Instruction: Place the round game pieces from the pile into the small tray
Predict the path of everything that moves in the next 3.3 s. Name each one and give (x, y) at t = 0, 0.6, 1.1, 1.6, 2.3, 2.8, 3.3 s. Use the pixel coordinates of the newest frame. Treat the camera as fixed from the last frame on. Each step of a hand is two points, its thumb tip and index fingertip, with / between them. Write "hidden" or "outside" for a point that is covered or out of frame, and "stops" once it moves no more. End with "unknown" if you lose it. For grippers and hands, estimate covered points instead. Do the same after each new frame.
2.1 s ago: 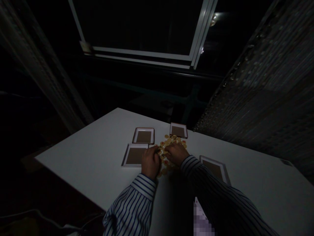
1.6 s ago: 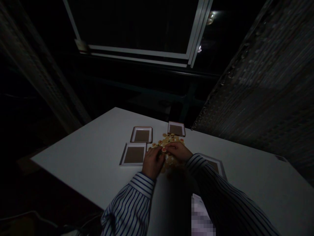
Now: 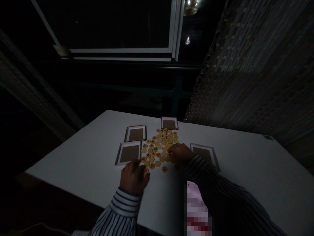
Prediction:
round wooden piece with red character: (146, 170) hidden hidden (144, 159) stops
left hand: (147, 173)/(145, 166) (160, 150)/(163, 148) (159, 154)/(162, 150) (165, 158)/(168, 151) (169, 158)/(169, 153) (168, 160)/(169, 154) (167, 162)/(166, 156)
right hand: (170, 154)/(169, 154) (172, 162)/(173, 159) (173, 162)/(174, 159) (171, 155)/(170, 154) (172, 152)/(170, 156) (171, 157)/(169, 154) (172, 160)/(173, 161)

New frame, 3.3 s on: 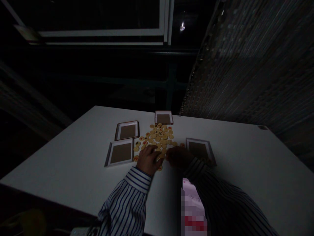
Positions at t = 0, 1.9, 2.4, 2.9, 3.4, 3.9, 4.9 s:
round wooden piece with red character: hidden (158, 146) (160, 149) (162, 152) (163, 159) stops
left hand: (162, 159)/(161, 153) (157, 148)/(158, 145) (158, 148)/(160, 149) (158, 149)/(159, 150) (156, 158)/(156, 154) (156, 161)/(158, 155) (157, 154)/(156, 149)

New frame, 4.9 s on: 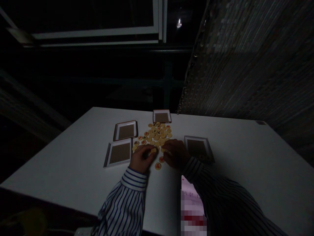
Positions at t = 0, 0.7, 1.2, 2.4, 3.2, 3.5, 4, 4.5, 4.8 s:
round wooden piece with red character: (154, 151) (150, 146) (153, 150) (156, 156) (157, 156) (156, 157) (156, 157) hidden hidden
round wooden piece with red character: hidden (151, 161) (151, 161) hidden (150, 161) (150, 157) (147, 149) (149, 154) (152, 156)
left hand: (155, 153)/(154, 148) (149, 147)/(149, 144) (151, 148)/(151, 146) (149, 154)/(150, 149) (152, 163)/(153, 155) (152, 160)/(152, 153) (146, 151)/(145, 148) (147, 152)/(147, 150) (150, 154)/(150, 151)
right hand: (165, 153)/(163, 149) (165, 153)/(162, 149) (159, 155)/(157, 148) (158, 158)/(158, 155) (158, 158)/(158, 155) (158, 156)/(157, 151) (159, 155)/(157, 151) (156, 158)/(153, 151) (153, 159)/(151, 154)

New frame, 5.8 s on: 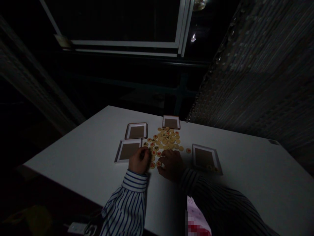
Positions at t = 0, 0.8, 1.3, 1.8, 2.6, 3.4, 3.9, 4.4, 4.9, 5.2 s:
round wooden piece with red character: (159, 164) (164, 160) (164, 160) hidden hidden hidden hidden hidden hidden hidden
round wooden piece with black character: hidden hidden (174, 141) (169, 143) (168, 141) (184, 138) hidden hidden hidden hidden
round wooden piece with red character: hidden hidden hidden hidden hidden hidden hidden (176, 144) (170, 143) (169, 144)
left hand: (148, 151)/(148, 149) (160, 140)/(161, 137) (160, 143)/(163, 140) (168, 146)/(167, 139) (168, 144)/(168, 140) (165, 143)/(165, 141) (164, 142)/(164, 141) (164, 142)/(164, 141) (168, 143)/(168, 141) (168, 143)/(167, 141)
right hand: (160, 167)/(161, 163) (172, 144)/(173, 141) (173, 141)/(173, 139) (171, 141)/(170, 142) (170, 143)/(167, 139) (184, 139)/(185, 138) (176, 144)/(176, 141) (176, 147)/(175, 142) (171, 145)/(170, 141) (171, 147)/(169, 142)

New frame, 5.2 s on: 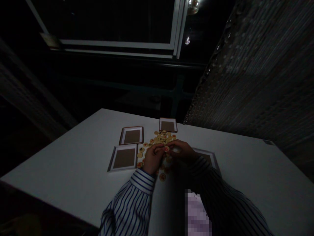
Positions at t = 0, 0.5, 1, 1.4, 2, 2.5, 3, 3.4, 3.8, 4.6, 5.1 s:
round wooden piece with red character: (166, 149) (178, 151) (181, 158) (180, 159) hidden hidden hidden hidden hidden hidden hidden
round wooden piece with black character: hidden hidden hidden hidden (169, 151) (170, 148) (167, 149) (167, 148) (167, 149) (183, 153) (196, 153)
left hand: (166, 148)/(164, 146) (165, 148)/(164, 147) (163, 148)/(162, 147) (162, 148)/(162, 146) (158, 148)/(160, 146) (162, 150)/(163, 146) (166, 149)/(165, 146) (165, 149)/(164, 146) (166, 149)/(164, 146) (183, 153)/(181, 150) (197, 154)/(195, 151)
right hand: (168, 152)/(167, 146) (179, 154)/(176, 150) (181, 157)/(180, 156) (180, 157)/(179, 155) (168, 153)/(170, 150) (169, 148)/(170, 148) (169, 148)/(169, 149) (170, 146)/(168, 147) (180, 147)/(177, 145) (207, 155)/(201, 152) (209, 159)/(205, 156)

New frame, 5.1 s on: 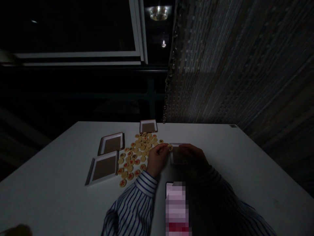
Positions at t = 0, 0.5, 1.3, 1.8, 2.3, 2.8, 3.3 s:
round wooden piece with black character: (170, 147) (175, 153) (174, 155) (175, 156) hidden hidden hidden
left hand: (169, 148)/(169, 146) (175, 153)/(176, 152) (173, 153)/(172, 152) stops
right hand: (181, 150)/(179, 148) (178, 155)/(175, 151) (177, 155)/(174, 152) (177, 156)/(174, 152) (178, 155)/(175, 152) (177, 158)/(174, 154) (177, 156)/(177, 156)

